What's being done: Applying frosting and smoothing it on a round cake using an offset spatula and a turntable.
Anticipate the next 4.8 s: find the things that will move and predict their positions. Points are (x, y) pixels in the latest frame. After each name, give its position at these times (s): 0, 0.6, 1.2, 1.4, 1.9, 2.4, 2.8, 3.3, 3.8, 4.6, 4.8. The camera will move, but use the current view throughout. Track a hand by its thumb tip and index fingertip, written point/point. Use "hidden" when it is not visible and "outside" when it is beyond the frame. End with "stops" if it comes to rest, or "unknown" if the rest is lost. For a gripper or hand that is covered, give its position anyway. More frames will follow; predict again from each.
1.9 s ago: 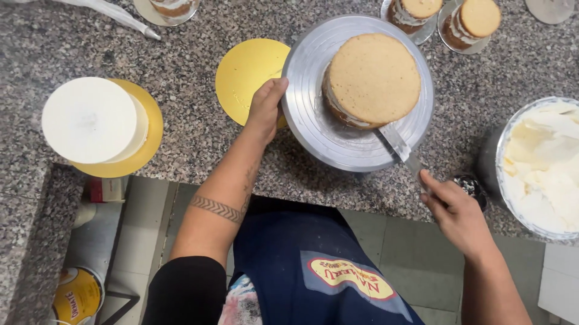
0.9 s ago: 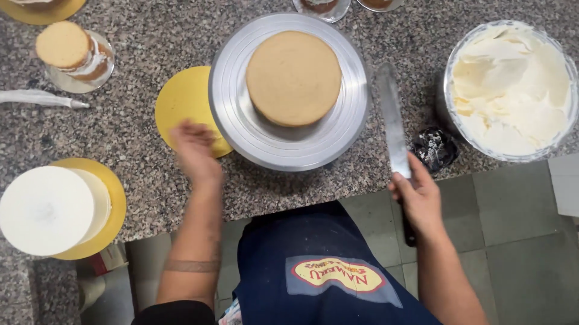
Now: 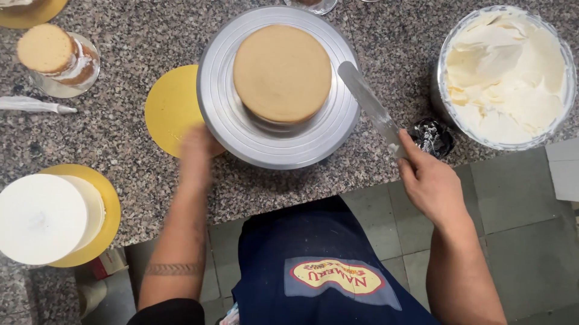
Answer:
metal icing spatula with black handle: (391, 131) (385, 129) (381, 127) (382, 129) (383, 137) (335, 102) (392, 138) (383, 140) (390, 132) (393, 121) (393, 117)
round silver cake turntable: (280, 88) (279, 87) (278, 88) (279, 90) (278, 88) (278, 90) (280, 87) (268, 84) (272, 83) (279, 92) (279, 88)
round layered sponge cake: (282, 74) (280, 73) (279, 75) (279, 77) (278, 74) (280, 76) (283, 73) (269, 70) (274, 70) (278, 78) (281, 75)
left hand: (201, 123)/(223, 124) (207, 128)/(224, 120) (318, 193)/(312, 182) (206, 127)/(232, 130) (283, 169)/(284, 160) (273, 165)/(273, 158) (196, 122)/(212, 116) (277, 177)/(264, 152) (263, 152)/(269, 148) (204, 130)/(220, 126) (319, 190)/(316, 187)
right hand: (400, 161)/(402, 131) (396, 156)/(396, 125) (392, 155)/(391, 125) (394, 157)/(394, 126) (394, 164)/(392, 134) (373, 141)/(356, 115) (426, 172)/(409, 142) (388, 158)/(391, 134) (401, 156)/(401, 128) (408, 146)/(403, 116) (410, 145)/(403, 114)

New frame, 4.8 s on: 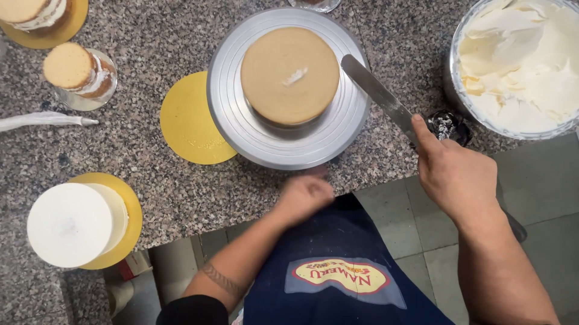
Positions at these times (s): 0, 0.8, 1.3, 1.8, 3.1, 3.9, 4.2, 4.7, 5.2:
metal icing spatula with black handle: (405, 122) (406, 128) (401, 135) (361, 125) (375, 128) (309, 154) (289, 172) (298, 209) (326, 189)
round silver cake turntable: (289, 89) (299, 87) (288, 90) (294, 89) (284, 78) stops
round layered sponge cake: (290, 77) (297, 74) (286, 76) (293, 76) (284, 64) stops
crumpled dark cloth: (448, 128) (448, 128) (448, 128) (448, 128) (445, 136) (366, 144) (359, 156) (363, 150) (342, 190)
left hand: (328, 193)/(325, 190) (215, 118)/(236, 120) (284, 167)/(290, 163) (295, 171)/(300, 173) (380, 213)/(373, 220) (318, 242)/(313, 250) (281, 253)/(276, 256) (288, 251)/(277, 254) (300, 235)/(286, 232)
right hand: (422, 150)/(416, 118) (419, 153)/(417, 123) (419, 159)/(415, 129) (390, 161)/(378, 136) (469, 130)/(469, 126) (375, 128)/(383, 106) (351, 160)/(351, 138) (357, 152)/(356, 132) (349, 213)/(331, 186)

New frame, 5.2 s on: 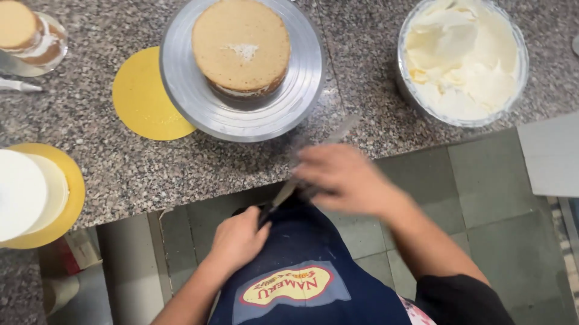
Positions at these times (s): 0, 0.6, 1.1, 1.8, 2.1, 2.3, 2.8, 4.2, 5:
metal icing spatula with black handle: (297, 179) (268, 212) (262, 212) (335, 213) (416, 190) (445, 157) (463, 112) (441, 144) (562, 139)
round silver cake turntable: (242, 63) (242, 63) (242, 63) (242, 63) (242, 63) (258, 73) (255, 81) (263, 67) (238, 68)
round layered sponge cake: (241, 47) (241, 47) (241, 47) (241, 47) (241, 47) (254, 56) (251, 66) (262, 52) (237, 54)
crumpled dark cloth: (312, 179) (335, 136) (370, 130) stops
left hand: (269, 224)/(256, 222) (222, 277)/(209, 274) (226, 285)/(217, 276) (271, 264)/(265, 249) (290, 218)/(284, 191) (298, 166)/(302, 138) (199, 127)/(187, 122) (230, 109)/(229, 105) (236, 160)/(238, 164)
right hand: (317, 199)/(300, 171) (351, 127)/(338, 122) (303, 244)/(284, 238) (290, 246)/(281, 209) (357, 186)/(348, 176) (389, 167)/(381, 157) (399, 146)/(388, 140) (374, 163)/(366, 155) (567, 164)/(572, 147)

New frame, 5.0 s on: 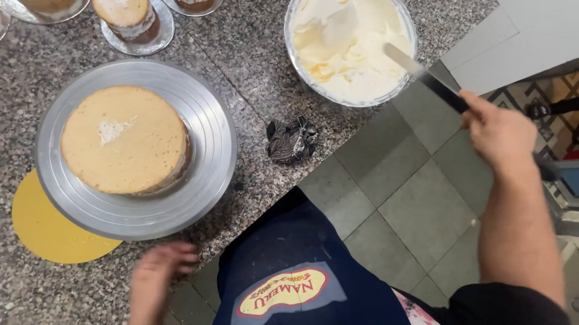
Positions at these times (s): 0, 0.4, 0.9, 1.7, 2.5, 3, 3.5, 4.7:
metal icing spatula with black handle: (452, 97) (405, 114) (301, 99) (390, 63) (346, 91) (219, 171) (246, 141) (249, 154)
round silver cake turntable: (136, 150) (141, 145) (175, 142) (172, 146) (180, 152) (167, 154) (155, 162) (161, 160)
round layered sponge cake: (125, 140) (129, 134) (169, 129) (165, 134) (172, 140) (157, 142) (146, 150) (153, 148)
left hand: (172, 252)/(178, 252) (45, 191)/(66, 166) (80, 176)/(102, 160) (77, 185)/(99, 168) (155, 215)/(166, 209) (137, 226)/(152, 218) (128, 230)/(148, 223) (173, 221)/(188, 216)
right hand: (466, 119)/(463, 100) (413, 121)/(402, 109) (327, 141)/(316, 115) (405, 83)/(403, 60) (369, 132)/(356, 107) (273, 203)/(241, 177) (283, 178)/(257, 149) (299, 187)/(271, 160)

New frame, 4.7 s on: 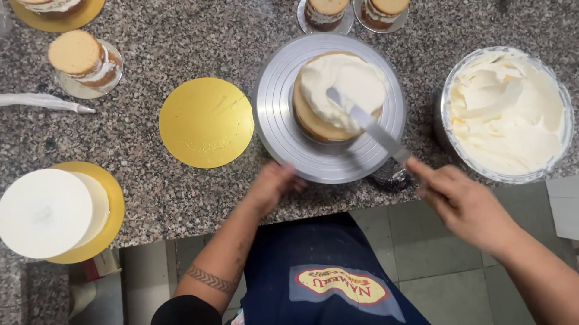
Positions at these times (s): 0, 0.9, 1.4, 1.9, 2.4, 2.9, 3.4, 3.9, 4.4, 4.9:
metal icing spatula with black handle: (394, 147) (415, 130) (413, 134) (412, 143) (396, 147) (394, 147) (395, 151) (405, 199) (530, 243) (502, 235)
round silver cake turntable: (330, 108) (325, 108) (330, 110) (341, 111) (329, 112) (325, 109) (328, 110) (337, 107) (345, 94) (354, 95)
round layered sponge cake: (339, 96) (332, 95) (337, 94) (348, 98) (338, 98) (332, 92) (335, 93) (341, 92) (348, 82) (358, 82)
left hand: (290, 161)/(300, 165) (301, 188)/(309, 191) (299, 174)/(306, 173) (306, 190)/(319, 178) (339, 204)/(331, 190) (338, 213)/(339, 195) (346, 218)/(341, 197) (300, 166)/(303, 162) (325, 167)/(325, 151) (325, 162)/(328, 151)
right hand: (421, 199)/(408, 163) (437, 181)/(422, 148) (433, 191)/(416, 152) (430, 200)/(416, 162) (419, 194)/(411, 160) (417, 193)/(407, 158) (417, 196)/(407, 161) (409, 231)/(396, 201) (516, 289)/(534, 264) (501, 248)/(499, 228)

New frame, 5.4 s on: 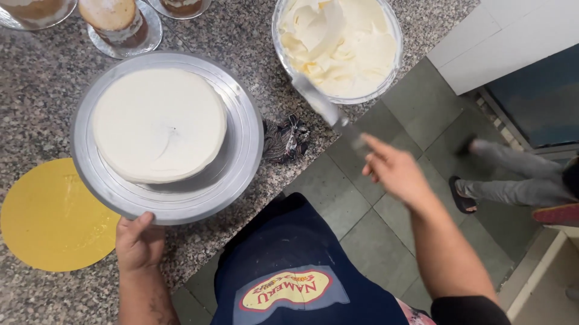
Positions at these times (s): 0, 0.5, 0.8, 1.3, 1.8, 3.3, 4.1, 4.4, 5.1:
metal icing spatula with black handle: (353, 135) (397, 109) (388, 109) (406, 87) (335, 54) (70, 225) (152, 52) outside (351, 115)
round silver cake turntable: (167, 137) (171, 135) (158, 143) (155, 153) (137, 170) (105, 179) (101, 180) (95, 173) (118, 186)
round layered sponge cake: (159, 125) (164, 120) (152, 130) (146, 140) (136, 151) (103, 158) (101, 160) (94, 154) (111, 178)
left hand: (147, 215)/(145, 187) (142, 211)/(143, 191) (150, 220)/(146, 192) (190, 226)/(203, 212) (189, 244)/(206, 236) (149, 244)/(155, 226) (128, 246)/(137, 233) (105, 253)/(118, 245) (42, 263)/(58, 239)
right hand: (375, 155)/(370, 134) (417, 121)/(406, 106) (407, 136)/(395, 117) (429, 93)/(424, 81) (352, 74)/(352, 67) (110, 220)/(66, 217) unknown

